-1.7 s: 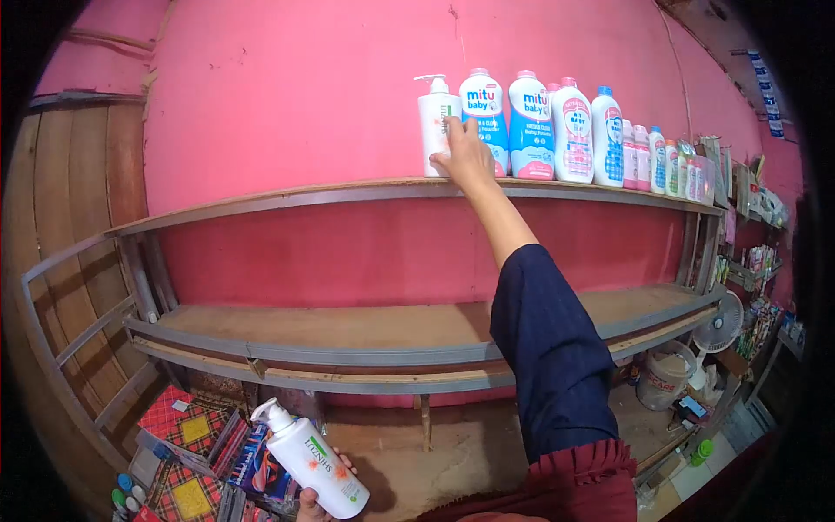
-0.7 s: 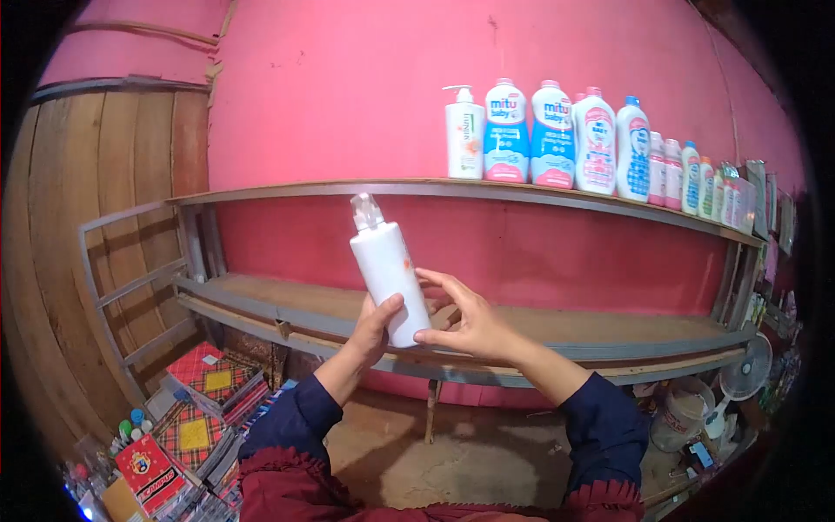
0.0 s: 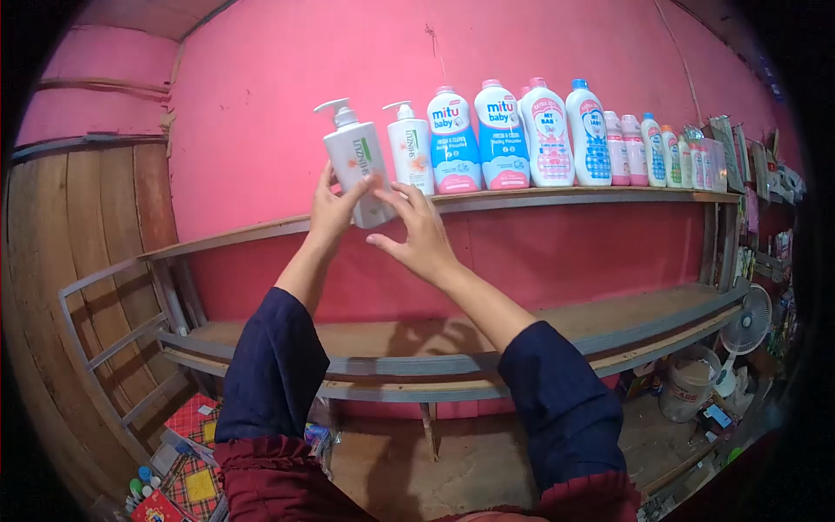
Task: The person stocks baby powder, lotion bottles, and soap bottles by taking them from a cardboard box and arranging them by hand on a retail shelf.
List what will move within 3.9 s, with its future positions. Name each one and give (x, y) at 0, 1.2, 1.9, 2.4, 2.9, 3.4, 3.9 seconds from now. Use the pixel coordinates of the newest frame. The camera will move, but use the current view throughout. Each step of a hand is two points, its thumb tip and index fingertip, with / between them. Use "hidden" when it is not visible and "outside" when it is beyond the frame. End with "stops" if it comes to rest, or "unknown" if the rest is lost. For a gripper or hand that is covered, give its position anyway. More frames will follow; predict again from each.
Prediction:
white Shinzui pump bottle: (411, 153) (411, 153) (411, 153) (407, 155) (405, 155) (394, 161) (394, 161)
white Shinzui pump bottle: (359, 170) (370, 161) (371, 162) (371, 163) (371, 162) (365, 163) (306, 194)
left hand: (369, 176)/(346, 161) (374, 164)/(360, 151) (376, 167)/(355, 145) (380, 187)/(344, 149) (380, 188)/(346, 147) (374, 164)/(334, 140) (475, 418)/(490, 384)
right hand: (380, 240)/(384, 192) (473, 224)/(474, 207) (458, 231)/(457, 210) (410, 179)/(403, 172) (413, 185)/(400, 171) (430, 329)/(422, 297) outside/(518, 516)

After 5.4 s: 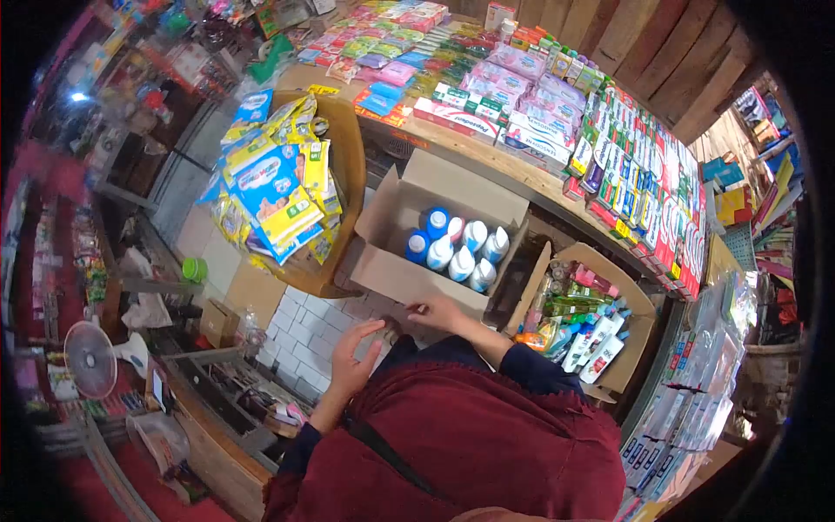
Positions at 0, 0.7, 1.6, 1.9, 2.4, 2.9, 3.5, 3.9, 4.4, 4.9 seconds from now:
pink Zen pump bottle: (455, 230) (455, 230) (455, 230) (456, 219) (456, 187) (382, 261) (366, 341) (392, 476) outside outside
blue SoSoft bottle: (436, 223) (436, 223) (436, 223) (436, 223) (438, 224) (440, 224) (440, 220) (420, 325) outside outside
left hand: (380, 344)/(381, 327) (322, 292)/(327, 281) (380, 276)/(383, 265) (391, 274)/(394, 264) (427, 248)/(409, 211) (390, 268)/(374, 257) (370, 350)/(359, 342) (390, 499)/(376, 456) outside outside
right hand: (409, 321)/(407, 309) (411, 246)/(412, 245) (456, 226)/(455, 219) (454, 223)/(452, 220) (453, 192)/(445, 170) (439, 226)/(432, 207) (452, 220)/(439, 206) (471, 322)/(431, 306) outside outside

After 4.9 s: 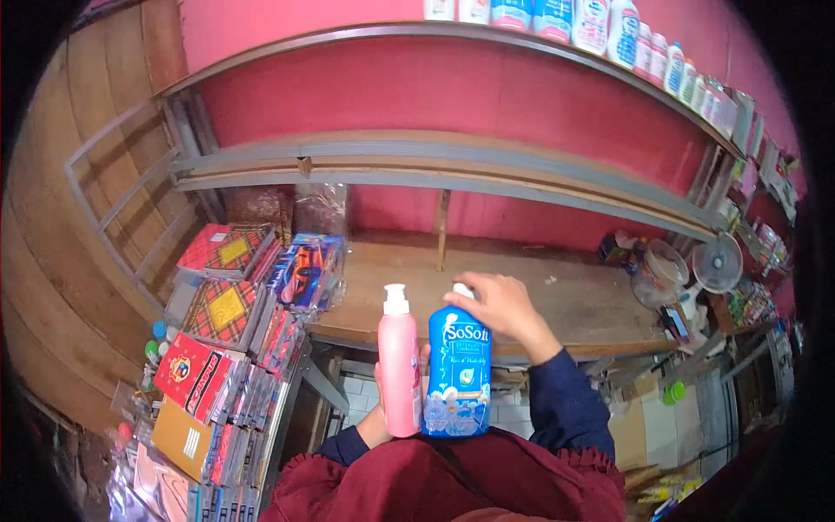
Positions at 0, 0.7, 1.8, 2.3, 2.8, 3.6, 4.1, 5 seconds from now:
pink Zen pump bottle: (398, 369) (403, 279) outside outside outside stops
blue SoSoft bottle: (458, 368) (429, 251) (340, 216) (333, 212) (330, 216) (312, 153) outside outside
left hand: (374, 362)/(426, 338) (368, 296)/(394, 263) (338, 223)/(353, 222) (331, 218)/(340, 216) (332, 217)/(338, 213) (306, 172)/(303, 157) outside outside
right hand: (449, 298)/(461, 282) (396, 280)/(381, 217) outside (385, 11)/outside (393, 10)/outside (350, 72)/(357, 60) (414, 59)/(423, 48) (415, 87)/(422, 75)

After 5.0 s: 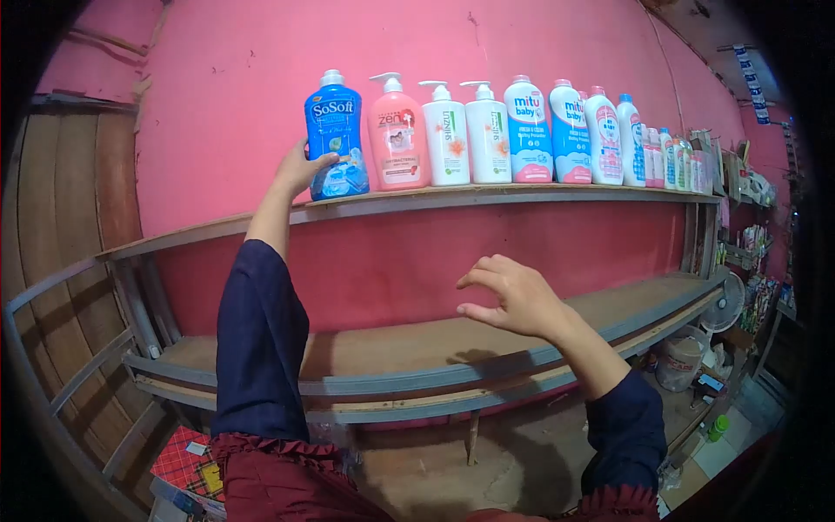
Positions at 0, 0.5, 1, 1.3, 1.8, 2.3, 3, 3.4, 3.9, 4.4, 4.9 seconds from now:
blue SoSoft bottle: (335, 141) (340, 141) (372, 137) (637, 128) hidden hidden hidden hidden hidden hidden hidden
left hand: (334, 157)/(316, 140) (341, 157)/(314, 136) (360, 112)/(339, 87) (715, 441)/(731, 420) unknown
right hand: (465, 309)/(469, 287) (465, 338)/(469, 316) (607, 427)/(611, 403) (707, 507)/(713, 488) unknown

